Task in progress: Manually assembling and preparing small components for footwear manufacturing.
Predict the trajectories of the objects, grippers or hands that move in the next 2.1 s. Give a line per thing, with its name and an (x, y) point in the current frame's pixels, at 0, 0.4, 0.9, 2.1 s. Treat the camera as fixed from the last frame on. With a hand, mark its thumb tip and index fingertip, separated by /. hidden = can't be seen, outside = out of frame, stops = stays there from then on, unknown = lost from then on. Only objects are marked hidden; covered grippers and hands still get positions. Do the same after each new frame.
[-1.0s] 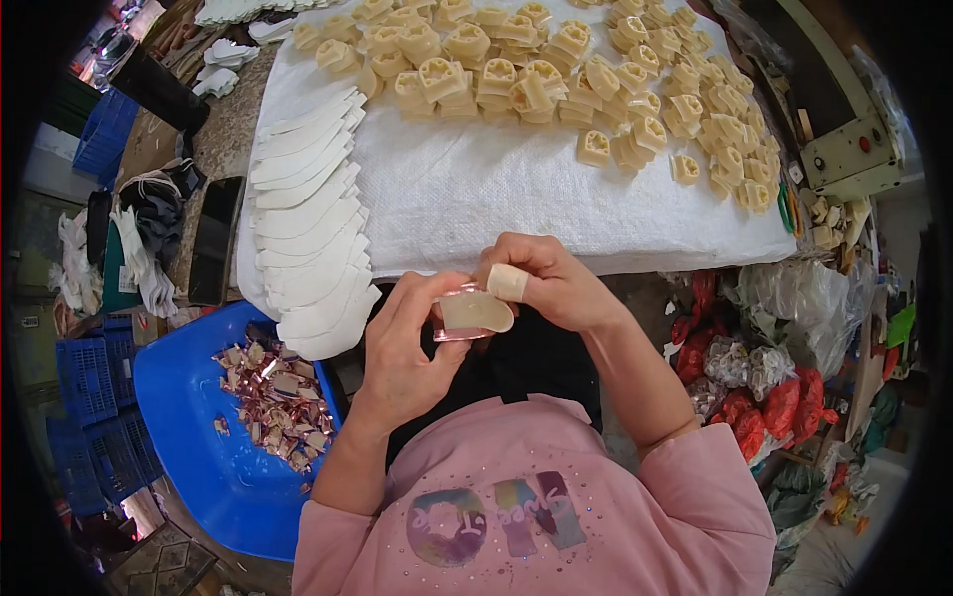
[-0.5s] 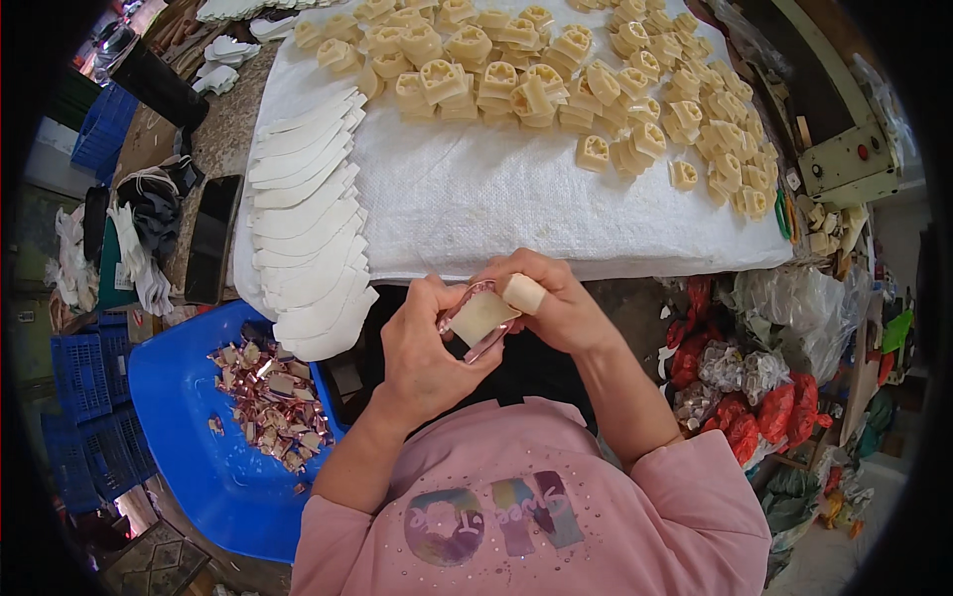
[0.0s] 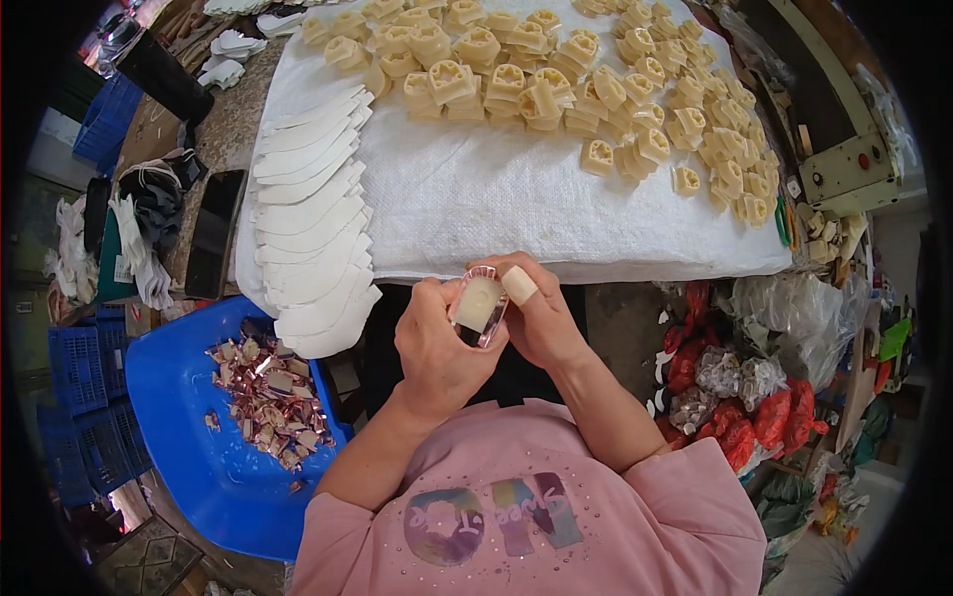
shoe heel block wrapped in metallic pink foil: (476, 305) (473, 302) (271, 377) hidden
left hand: (500, 307)/(462, 292) (488, 300)/(455, 289) (290, 366)/(259, 367) (318, 313)/(283, 282)
right hand: (507, 274)/(475, 268) (496, 278)/(466, 267) (402, 315)/(381, 291) (339, 272)/(321, 271)

